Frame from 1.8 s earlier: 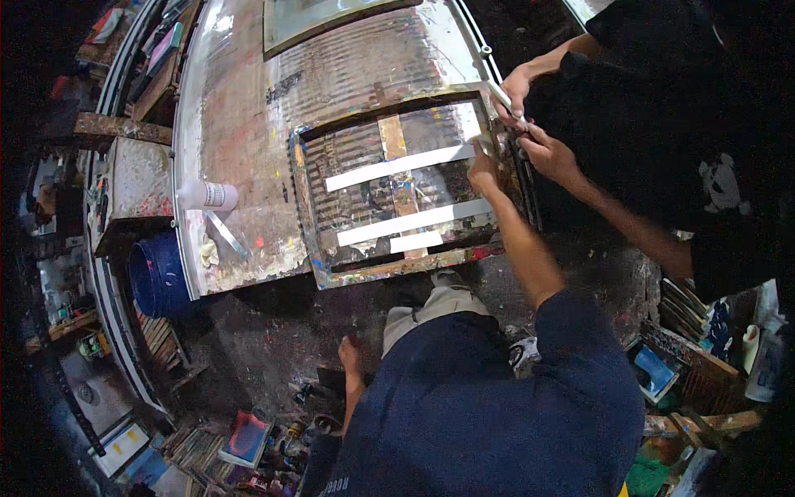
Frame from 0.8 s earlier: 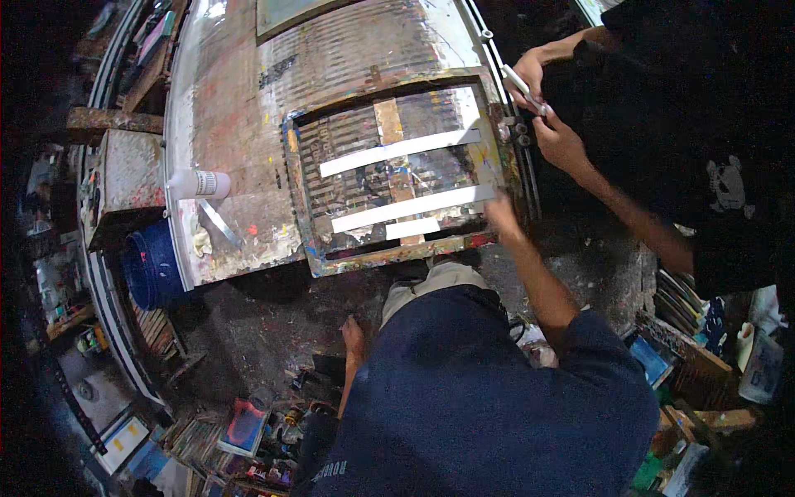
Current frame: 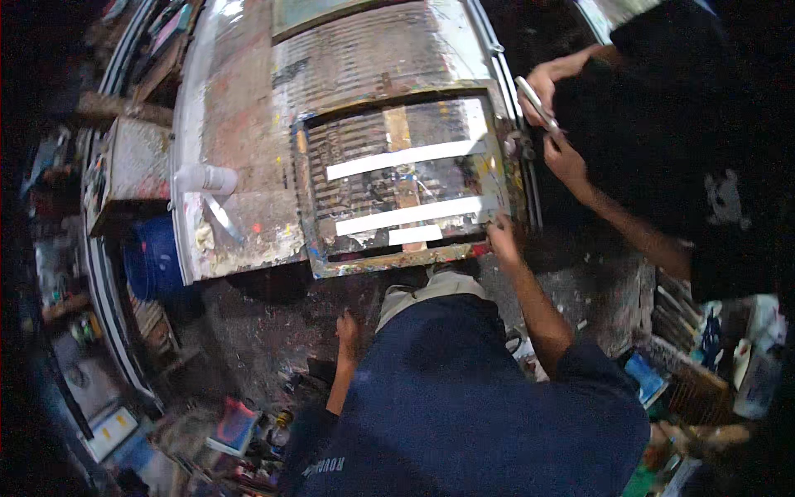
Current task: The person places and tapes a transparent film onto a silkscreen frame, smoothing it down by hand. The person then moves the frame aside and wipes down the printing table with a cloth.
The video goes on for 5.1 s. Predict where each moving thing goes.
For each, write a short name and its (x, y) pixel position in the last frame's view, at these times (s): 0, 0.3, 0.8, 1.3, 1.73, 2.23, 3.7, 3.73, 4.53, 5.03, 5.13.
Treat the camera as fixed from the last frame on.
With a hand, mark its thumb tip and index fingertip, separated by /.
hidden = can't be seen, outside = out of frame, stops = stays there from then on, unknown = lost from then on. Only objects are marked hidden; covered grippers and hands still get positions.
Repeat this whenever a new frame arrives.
transparent film sheet with small white print: hidden (318, 322) (195, 331) (232, 334) (254, 322) (256, 305) (266, 292) (266, 292) (277, 291) stops
left hand: (352, 315)/(347, 306) (302, 330)/(310, 324) (193, 386)/(179, 365) (200, 379)/(184, 334) (194, 349)/(197, 305) (191, 350)/(194, 311) (190, 342)/(200, 296) (190, 342)/(200, 296) (195, 333)/(206, 289) (190, 330)/(204, 284) (190, 328)/(204, 283)
right hand: (487, 224)/(490, 210) (430, 237)/(430, 223) (321, 332)/(313, 309) (282, 336)/(272, 320) (309, 331)/(307, 328) (309, 316)/(307, 316) (326, 300)/(325, 301) (326, 301)/(326, 302) (335, 300)/(332, 299) stops

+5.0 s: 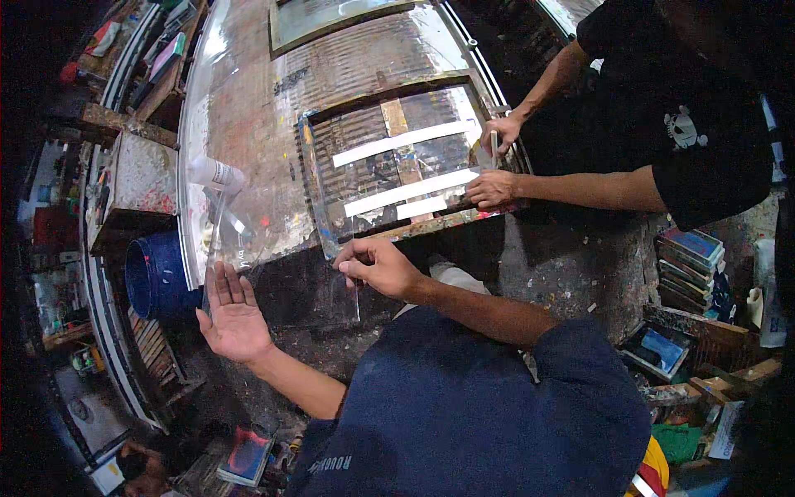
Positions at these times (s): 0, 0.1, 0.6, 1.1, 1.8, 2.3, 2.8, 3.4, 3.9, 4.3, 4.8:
transparent film sheet with small white print: (286, 263) (286, 262) (286, 259) (282, 267) (280, 299) (288, 315) (291, 320) (399, 211) (386, 226) (350, 245) (344, 214)
left hand: (196, 312)/(212, 267) (195, 311)/(212, 266) (193, 309)/(211, 264) (195, 320)/(209, 274) (210, 346)/(217, 303) (217, 353)/(217, 326) (217, 375)/(207, 358) (288, 276)/(274, 258) (311, 261)/(293, 249) (291, 279)/(265, 259) (315, 272)/(238, 262)
right hand: (343, 268)/(340, 271) (343, 266)/(340, 269) (342, 262)/(340, 267) (338, 268)/(337, 270) (340, 309)/(339, 308) (349, 332)/(345, 329) (363, 311)/(362, 311) (490, 197)/(486, 202) (468, 203)/(468, 201) (458, 201)/(452, 206) (425, 220)/(410, 233)

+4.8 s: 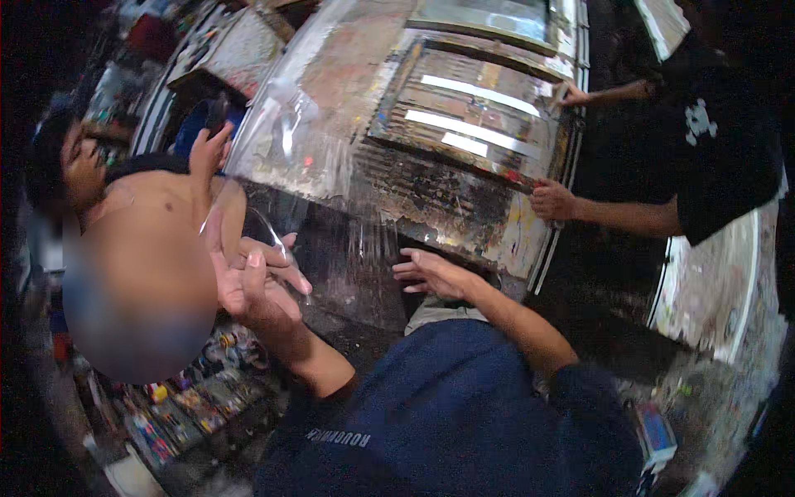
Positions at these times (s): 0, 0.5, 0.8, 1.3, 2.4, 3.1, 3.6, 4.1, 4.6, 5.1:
transparent film sheet with small white print: (311, 224) (369, 294) (381, 316) (403, 357) (424, 358) (424, 353) (443, 344) (481, 310) (528, 304) (499, 313)
left hand: (258, 254)/(225, 211) (274, 370)/(228, 359) (302, 396)/(256, 387) (323, 411)/(275, 396) (361, 398)/(347, 337) (392, 419)/(374, 338) (412, 419)/(393, 332) (449, 350)/(463, 296) (496, 356)/(514, 292) (455, 348)/(487, 293)
right hand: (414, 253)/(403, 252) (461, 247)/(459, 252) (489, 249)/(488, 257) (540, 273)/(526, 281) (531, 292)/(541, 265) (444, 390)/(445, 319) (452, 355)/(456, 294) (461, 301)/(464, 236) (520, 229)/(522, 174) (468, 296)/(461, 244)

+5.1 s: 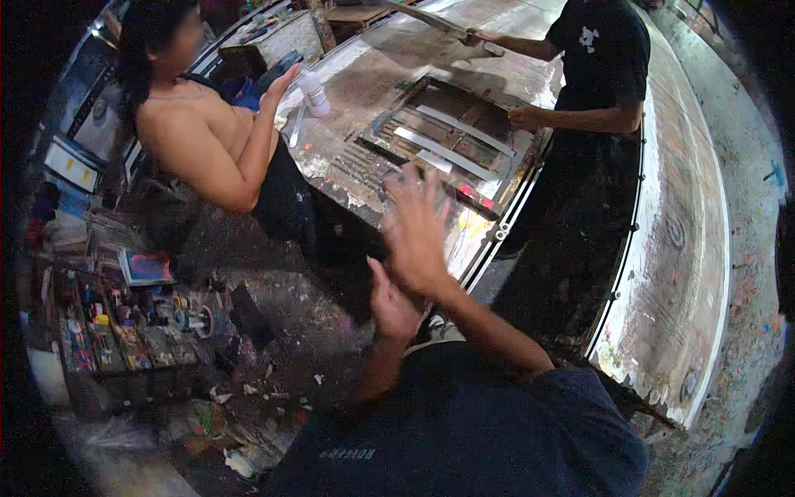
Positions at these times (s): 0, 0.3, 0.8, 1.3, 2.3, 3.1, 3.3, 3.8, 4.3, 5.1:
transparent film sheet with small white print: (410, 248) (404, 248) (382, 257) (377, 265) (324, 187) (364, 74) (350, 66) (343, 22) (344, 70) hidden
left hand: (364, 263)/(406, 239) (345, 269)/(395, 244) (294, 283)/(350, 245) (329, 298)/(369, 269) (300, 181)/(323, 172) (338, 63)/(344, 60) (330, 58)/(337, 57) (310, 258)/(313, 267) (317, 301)/(323, 310) (326, 345)/(332, 348)
right hand: (384, 216)/(390, 180) (389, 187)/(402, 158) (444, 173)/(436, 156) (338, 223)/(346, 185) (313, 194)/(314, 163) (385, 102)/(378, 107) (385, 62)/(373, 63) (359, 12)/(359, 11) (368, 143)/(366, 150) (352, 299)/(350, 296)

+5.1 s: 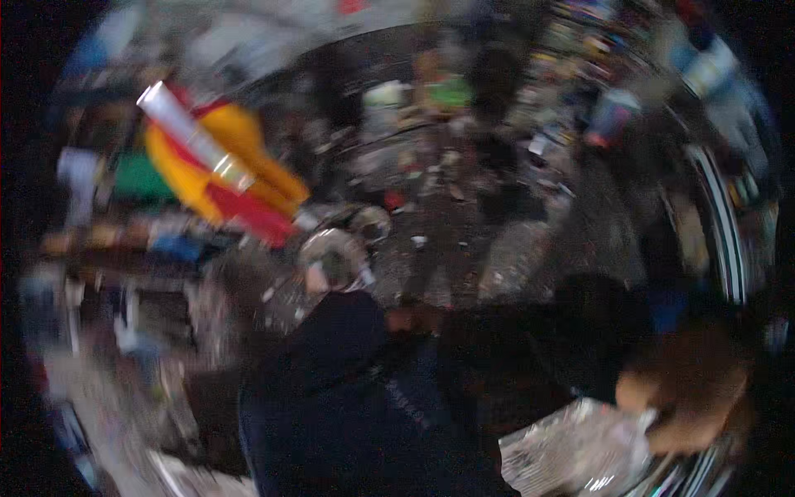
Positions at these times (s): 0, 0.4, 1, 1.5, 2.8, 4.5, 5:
roll of clear tape: hidden hidden hidden hidden (277, 263) (689, 198) (716, 240)
left hand: (446, 327)/(439, 326) (416, 297)/(412, 300) (359, 266)/(358, 272) (210, 245)/(210, 247) (266, 261)/(270, 253) (676, 190)/(683, 184) (715, 232)/(724, 233)
right hand: (466, 367)/(469, 361) (452, 309)/(454, 304) (433, 232)/(432, 230) (385, 215)/(386, 213) (348, 270)/(352, 265) (689, 202)/(692, 206) (713, 248)/(715, 252)

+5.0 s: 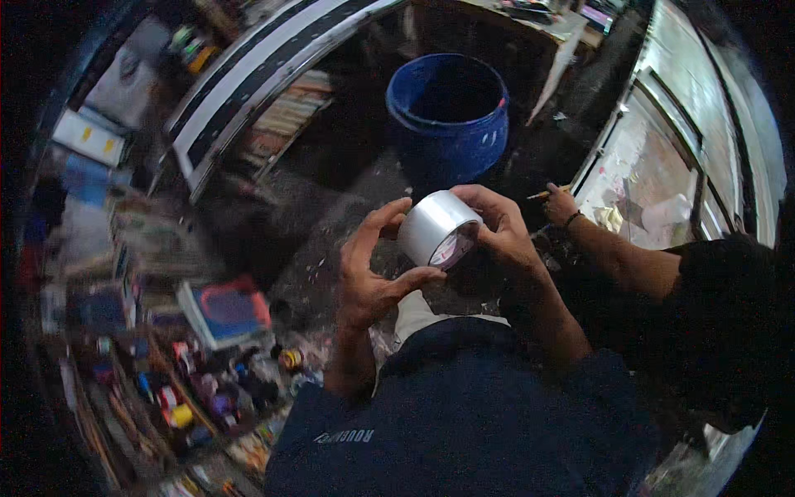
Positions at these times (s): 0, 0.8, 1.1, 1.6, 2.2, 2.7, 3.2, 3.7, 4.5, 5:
roll of clear tape: (440, 230) (510, 102) (567, 94) (615, 84) (646, 93) (675, 109) (670, 122) (676, 110) (677, 111) (681, 90)
left hand: (446, 272)/(405, 201) (510, 109)/(535, 70) (565, 96)/(591, 84) (610, 88)/(634, 78) (639, 91)/(665, 95) (671, 98)/(694, 113) (707, 106)/(713, 105) (750, 170)/(752, 158) (755, 185)/(766, 183) (759, 145)/(760, 154)
right hand: (461, 229)/(448, 195) (505, 105)/(505, 102) (563, 94)/(561, 90) (621, 91)/(622, 94) (654, 102)/(654, 105) (680, 127)/(680, 128) (685, 138)/(682, 138) (685, 121)/(685, 123) (685, 122)/(684, 123) (687, 96)/(687, 97)

